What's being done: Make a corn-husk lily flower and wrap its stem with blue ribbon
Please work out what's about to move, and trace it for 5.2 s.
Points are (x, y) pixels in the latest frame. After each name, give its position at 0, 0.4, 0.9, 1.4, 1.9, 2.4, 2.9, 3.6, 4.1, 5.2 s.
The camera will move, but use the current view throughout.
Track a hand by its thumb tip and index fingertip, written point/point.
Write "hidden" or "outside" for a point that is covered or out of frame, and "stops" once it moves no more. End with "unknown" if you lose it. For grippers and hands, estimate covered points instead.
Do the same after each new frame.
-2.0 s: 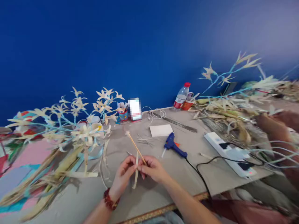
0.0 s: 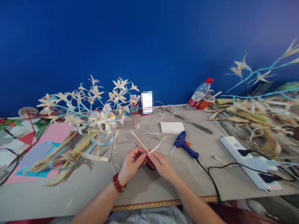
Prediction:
wooden stick: (144, 146) (144, 147) (144, 148) (145, 151) (143, 152) (144, 150) (144, 150) (143, 151) (149, 146) (153, 142)
corn husk strip: (155, 149) (153, 148) (150, 151) (147, 155) (149, 152) (150, 151) (151, 154) (150, 153) (151, 155) (147, 148)
left hand: (147, 154)/(147, 156) (147, 154)/(146, 157) (147, 155)/(145, 156) (146, 158)/(145, 159) (148, 159)/(148, 161) (146, 161)/(146, 159) (145, 160)/(145, 159) (148, 160)/(149, 157) (147, 158)/(146, 160) (145, 152)/(144, 152)
right hand: (148, 154)/(147, 164) (150, 152)/(148, 165) (149, 153)/(150, 168) (151, 156)/(153, 170) (149, 157)/(152, 170) (151, 157)/(153, 170) (153, 156)/(155, 170) (151, 157)/(154, 169) (155, 152)/(156, 166) (146, 162)/(147, 155)

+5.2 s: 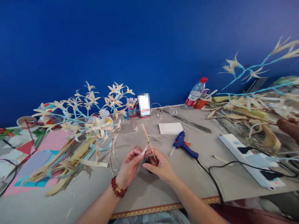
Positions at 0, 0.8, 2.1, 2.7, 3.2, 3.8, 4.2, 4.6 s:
wooden stick: (150, 144) (150, 149) (141, 153) (140, 154) (141, 156) (148, 152) (162, 142) (155, 146)
corn husk strip: (144, 151) (143, 159) (147, 153) (147, 155) (147, 158) (148, 159) (147, 157) (148, 163)
left hand: (142, 156)/(141, 155) (143, 161)/(145, 160) (144, 159)/(144, 158) (145, 161)/(146, 159) (143, 161)/(146, 162) (143, 160)/(144, 163) (142, 161)/(143, 164) (143, 165)/(143, 167)
right hand: (143, 166)/(145, 158) (146, 162)/(149, 163) (147, 157)/(148, 165) (147, 159)/(151, 167) (148, 159)/(153, 170) (154, 156)/(159, 167) (162, 148)/(164, 159) (152, 160)/(154, 162)

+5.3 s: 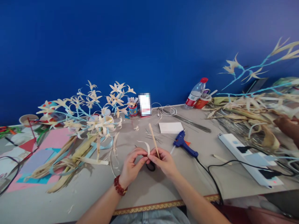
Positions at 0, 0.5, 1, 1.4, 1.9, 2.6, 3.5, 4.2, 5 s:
wooden stick: (155, 144) (148, 147) (156, 152) (146, 155) (146, 155) (150, 155) (165, 156) (156, 146) (156, 146)
corn husk strip: (148, 148) (145, 146) (147, 147) (151, 149) (150, 152) (151, 155) (152, 155) (138, 142) (135, 146)
left hand: (147, 158)/(148, 156) (139, 153)/(141, 153) (139, 157)/(143, 157) (145, 155)/(146, 158) (144, 157)/(146, 157) (143, 155)/(144, 157) (139, 152)/(141, 154) (138, 150)/(138, 150) (136, 149)/(135, 150)
right hand: (149, 156)/(150, 157) (150, 152)/(147, 155) (153, 148)/(151, 150) (149, 156)/(148, 163) (148, 157)/(148, 166) (152, 157)/(151, 168) (165, 156)/(168, 168) (154, 151)/(151, 146) (149, 162)/(151, 159)

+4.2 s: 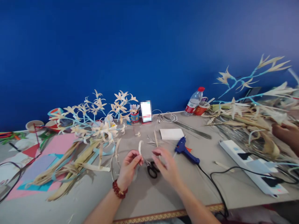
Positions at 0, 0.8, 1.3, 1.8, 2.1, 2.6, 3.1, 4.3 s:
corn husk strip: (140, 148) (137, 152) (133, 150) (137, 153) (137, 153) (137, 153) (138, 153) (144, 160)
black-handled scissors: (150, 167) (151, 166) (154, 160) (147, 174) (147, 171) (149, 172) (155, 165) (149, 176)
left hand: (140, 156)/(140, 156) (138, 154)/(137, 155) (133, 151)/(133, 151) (137, 154)/(136, 154) (138, 154)/(137, 155) (138, 153)/(137, 155) (139, 155)/(138, 156) (144, 162)/(143, 164)
right hand: (156, 156)/(153, 152) (151, 169)/(153, 166) (158, 167)/(159, 166) (146, 186)/(149, 182) (146, 180)/(150, 181) (147, 179)/(153, 182) (149, 172)/(153, 171) (148, 189)/(151, 187)

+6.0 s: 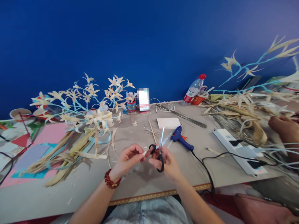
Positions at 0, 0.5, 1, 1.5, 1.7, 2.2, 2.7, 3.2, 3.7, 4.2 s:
corn husk strip: (145, 153) (144, 151) (142, 146) (140, 144) (140, 144) (140, 142) (139, 143) stops
black-handled scissors: (159, 148) (158, 148) (157, 149) (149, 164) (149, 164) (149, 164) (150, 166) stops
left hand: (143, 154)/(142, 156) (140, 149)/(139, 143) (144, 152)/(144, 153) (142, 150)/(142, 152) (142, 150)/(142, 152) (143, 150)/(142, 152) (142, 151)/(141, 153) (142, 153)/(140, 154) (141, 150)/(141, 157) (142, 151)/(141, 158)
right hand: (149, 160)/(151, 152) (148, 158)/(153, 152) (147, 154)/(151, 151) (147, 174)/(152, 172) (146, 174)/(153, 172) (146, 173)/(153, 172) (147, 173)/(154, 173) (148, 174)/(156, 175) (148, 175)/(156, 176) (149, 177)/(158, 177)

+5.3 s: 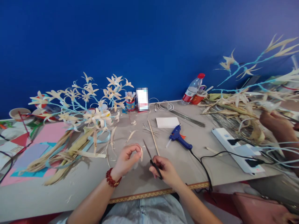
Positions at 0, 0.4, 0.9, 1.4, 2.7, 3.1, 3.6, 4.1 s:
corn husk strip: (141, 153) (145, 160) (145, 149) (139, 147) (138, 146) (138, 145) (138, 145) (140, 148)
black-handled scissors: (151, 160) (154, 144) (165, 147) (152, 155) (146, 161) (146, 161) (147, 162) (148, 163)
left hand: (142, 152)/(140, 158) (147, 158)/(145, 162) (142, 151)/(143, 150) (139, 149)/(139, 150) (139, 147)/(139, 150) (138, 147)/(139, 150) (138, 148)/(138, 151) (140, 151)/(140, 153)
right hand: (148, 168)/(156, 169) (145, 155)/(149, 149) (151, 151)/(156, 147) (146, 162)/(150, 160) (146, 170)/(150, 170) (144, 171)/(150, 169) (144, 172)/(151, 170) (148, 174)/(152, 171)

